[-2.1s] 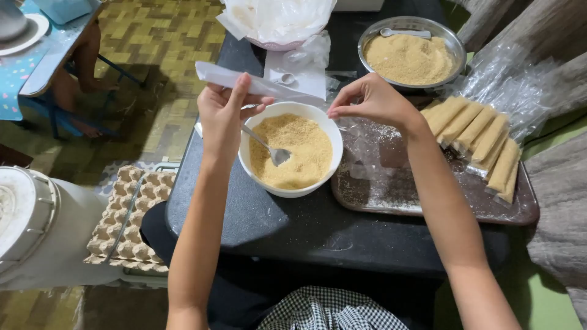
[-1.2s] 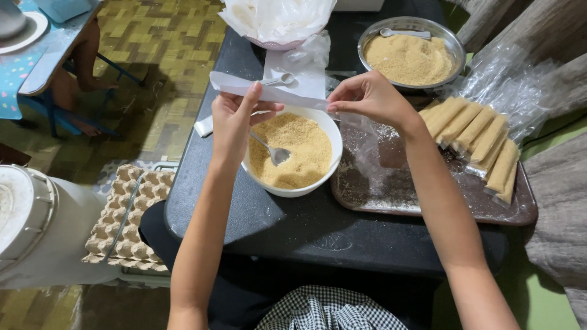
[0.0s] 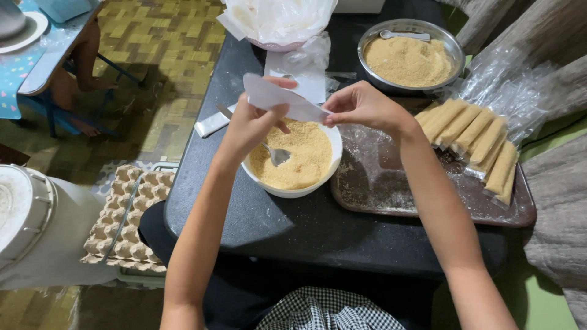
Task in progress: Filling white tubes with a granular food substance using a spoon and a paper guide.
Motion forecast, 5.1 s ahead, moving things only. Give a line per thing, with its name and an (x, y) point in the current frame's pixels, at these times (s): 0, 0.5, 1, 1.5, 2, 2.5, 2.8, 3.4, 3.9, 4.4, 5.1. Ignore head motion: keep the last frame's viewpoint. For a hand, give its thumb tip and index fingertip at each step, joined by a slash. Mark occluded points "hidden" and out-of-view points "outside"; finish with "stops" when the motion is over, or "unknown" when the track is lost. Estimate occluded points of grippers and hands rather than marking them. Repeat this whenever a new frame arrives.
folded white paper guide: (283, 98) (280, 108) (296, 82) (306, 77) (303, 92) (291, 118) (286, 126) (282, 125) (286, 116) (289, 103) (287, 92)
narrow clear plastic sleeve: (369, 139) (375, 141) (383, 145) (386, 151) (385, 147) (384, 149) (382, 148) (382, 150) (384, 152) (382, 153) (367, 156)
long metal spoon: (269, 148) (269, 148) (269, 148) (279, 139) (267, 139) (251, 125) (254, 118) (255, 121) (242, 122) (242, 125) (247, 129)
left hand: (282, 109)/(292, 82) (308, 121)/(312, 113) (226, 91)/(215, 80) (274, 91)/(285, 99) (246, 93)/(264, 110) (194, 85)/(217, 93) (199, 85)/(218, 94) (192, 86)/(214, 96) (163, 90)/(190, 98) (164, 95)/(190, 105) (175, 94)/(200, 106)
right hand: (322, 125)/(320, 117) (322, 124)/(317, 119) (328, 115)/(319, 105) (332, 84)/(328, 111) (326, 94)/(332, 117) (320, 117)/(330, 137) (316, 124)/(331, 141) (316, 121)/(327, 138) (320, 117)/(329, 136) (319, 104)/(323, 127) (316, 97)/(315, 122)

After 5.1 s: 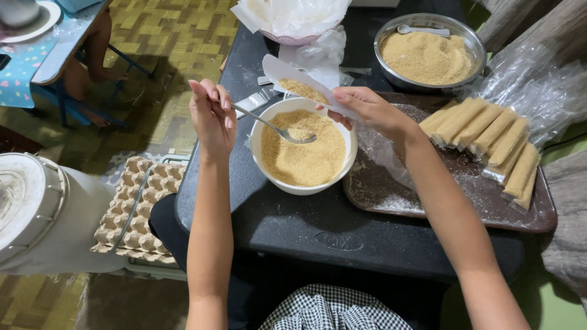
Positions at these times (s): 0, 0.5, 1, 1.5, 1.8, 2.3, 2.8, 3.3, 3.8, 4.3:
folded white paper guide: (305, 86) (300, 86) (302, 75) (304, 68) (305, 66) (308, 63) (321, 48) (294, 125) (287, 137) (292, 116)
narrow clear plastic sleeve: (385, 154) (383, 156) (381, 156) (381, 155) (380, 154) (373, 154) (368, 147) (375, 157) stops
long metal spoon: (266, 123) (265, 122) (266, 124) (266, 124) (266, 125) (266, 126) (265, 126) (264, 131) (269, 123) (253, 116)
left hand: (189, 86)/(214, 98) (191, 86)/(215, 98) (190, 85)/(215, 99) (190, 85)/(215, 98) (190, 86)/(215, 99) (191, 86)/(216, 99) (192, 86)/(217, 101) (182, 95)/(209, 104) (193, 89)/(218, 98) (179, 90)/(201, 96)
right hand: (335, 91)/(331, 118) (333, 98)/(321, 117) (324, 106)/(319, 107) (326, 101)/(323, 106) (327, 100)/(323, 105) (328, 99)/(324, 102) (333, 93)/(330, 103) (324, 140)/(319, 134) (319, 145)/(304, 137) (319, 134)/(318, 138)

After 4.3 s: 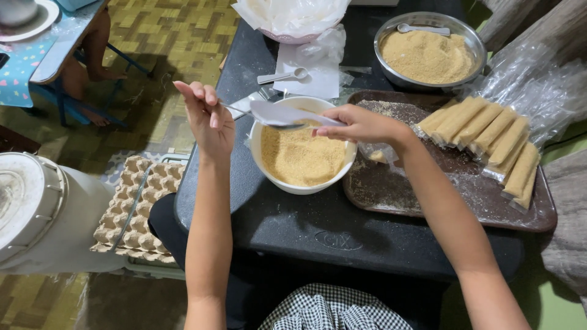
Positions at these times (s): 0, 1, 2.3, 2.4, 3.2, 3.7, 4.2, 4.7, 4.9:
folded white paper guide: (292, 115) (342, 38) (306, 101) (300, 113) (290, 121) (292, 113) (294, 103) (293, 102) (295, 95)
narrow clear plastic sleeve: (376, 155) (363, 136) (381, 151) (382, 153) (375, 154) stops
long metal spoon: (252, 116) (274, 132) (277, 128) (271, 127) (262, 119) (256, 116) (254, 121) stops
left hand: (178, 89)/(200, 95) (234, 87)/(254, 104) (216, 83)/(239, 98) (201, 83)/(225, 96) (181, 87)/(208, 98) (174, 88)/(199, 101) (174, 90)/(197, 105) (177, 90)/(200, 104) (179, 90)/(202, 105)
right hand: (319, 133)/(318, 137) (348, 84)/(338, 87) (333, 123)/(331, 120) (326, 132)/(321, 123) (316, 137)/(312, 133) (316, 133)/(315, 133) (317, 127)/(317, 128) (320, 129)/(317, 126) (319, 126)/(321, 126)

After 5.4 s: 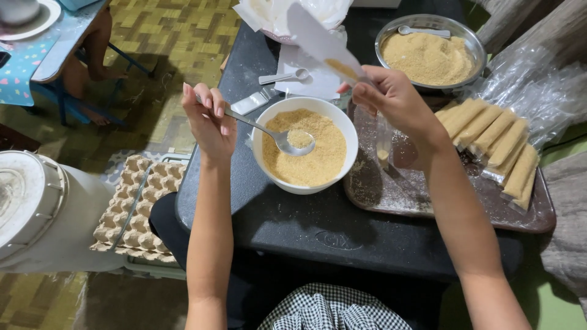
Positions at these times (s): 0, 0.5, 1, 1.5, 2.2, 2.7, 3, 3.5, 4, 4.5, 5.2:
folded white paper guide: (325, 46) (352, 32) (387, 37) (470, 18) (315, 100) (307, 112) (297, 122) (295, 132) (295, 129) (298, 124) (297, 101)
narrow clear plastic sleeve: (383, 139) (380, 136) (381, 131) (399, 123) (402, 152) (393, 156) (393, 159) (392, 163) (393, 164) (391, 164) (388, 158)
long metal spoon: (259, 126) (258, 127) (259, 127) (269, 127) (281, 135) (281, 133) (273, 127) (274, 126) (273, 124) (261, 116) (245, 123)
left hand: (184, 90)/(207, 105) (187, 88)/(211, 108) (190, 87)/(213, 108) (202, 85)/(224, 107) (246, 96)/(265, 121) (222, 86)/(243, 108) (200, 89)/(226, 103) (197, 89)/(225, 104) (193, 89)/(221, 103) (180, 90)/(208, 99) (172, 96)/(194, 102)
right hand: (352, 88)/(356, 105) (365, 79)/(347, 84) (382, 66)/(363, 67) (480, 21)/(437, 32) (345, 116)/(359, 131) (342, 118)/(354, 141) (337, 133)/(350, 147) (333, 138)/(348, 153) (330, 135)/(351, 152) (333, 130)/(347, 150) (333, 121)/(348, 137)

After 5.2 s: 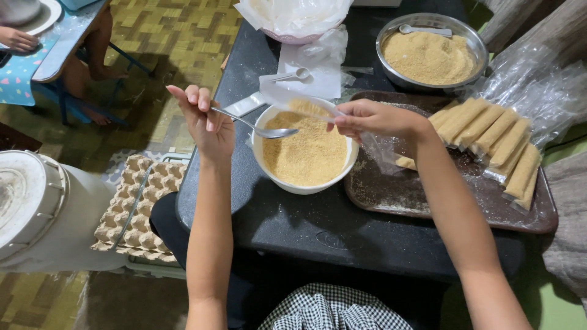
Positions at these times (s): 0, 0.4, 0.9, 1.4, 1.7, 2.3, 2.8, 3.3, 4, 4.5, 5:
folded white paper guide: (298, 101) (307, 81) (312, 79) (331, 63) (368, 43) (435, 36) (341, 59) (307, 103) (295, 132) (296, 129) (302, 96)
narrow clear plastic sleeve: (390, 158) (390, 154) (385, 154) (386, 148) (395, 139) (403, 137) (402, 151) (370, 163) (371, 171) stops
long metal spoon: (246, 123) (246, 124) (247, 125) (248, 125) (248, 125) (277, 129) (290, 137) (280, 130) (275, 126) (274, 125) (265, 124)
left hand: (172, 96)/(194, 101) (173, 96)/(195, 102) (173, 96)/(196, 101) (174, 96)/(198, 101) (175, 95)/(199, 101) (236, 90)/(257, 107) (264, 103)/(275, 125) (207, 89)/(234, 107) (197, 89)/(223, 104) (191, 89)/(218, 104) (184, 89)/(205, 108)
right hand: (334, 120)/(349, 136) (338, 115)/(345, 131) (343, 115)/(349, 129) (357, 108)/(357, 121) (380, 95)/(367, 105) (434, 81)/(408, 83) (382, 102)/(366, 100) (339, 129)/(355, 138) (332, 149)/(335, 154) (331, 150)/(339, 154) (333, 133)/(339, 140)

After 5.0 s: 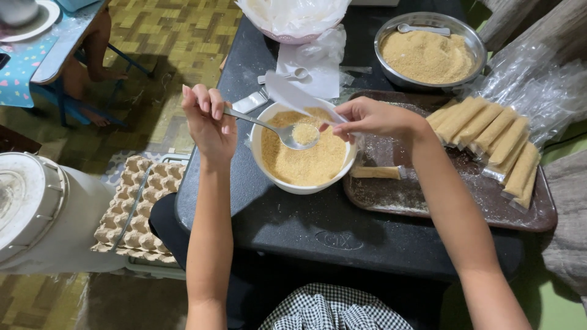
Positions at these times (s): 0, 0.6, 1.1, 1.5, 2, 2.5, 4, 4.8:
folded white paper guide: (301, 97) (311, 79) (330, 76) (305, 101) (294, 129) (296, 121) (437, 41) (292, 129)
narrow clear plastic sleeve: (371, 171) (370, 170) (370, 169) (370, 169) (371, 170) (371, 170) (404, 130) (379, 159)
long metal spoon: (264, 125) (265, 126) (266, 126) (266, 130) (272, 130) (267, 126) (278, 135) (270, 135)
left hand: (183, 91)/(204, 109) (187, 91)/(206, 110) (188, 91)/(206, 110) (187, 92)/(208, 110) (187, 96)/(214, 108) (182, 96)/(206, 113) (223, 87)/(239, 114) (184, 101)/(212, 112)
right hand: (332, 134)/(338, 141) (335, 129)/(325, 123) (341, 130)/(329, 125) (337, 137)/(333, 143) (330, 153)/(332, 157) (332, 145)/(336, 152) (416, 76)/(414, 79) (327, 153)/(345, 157)

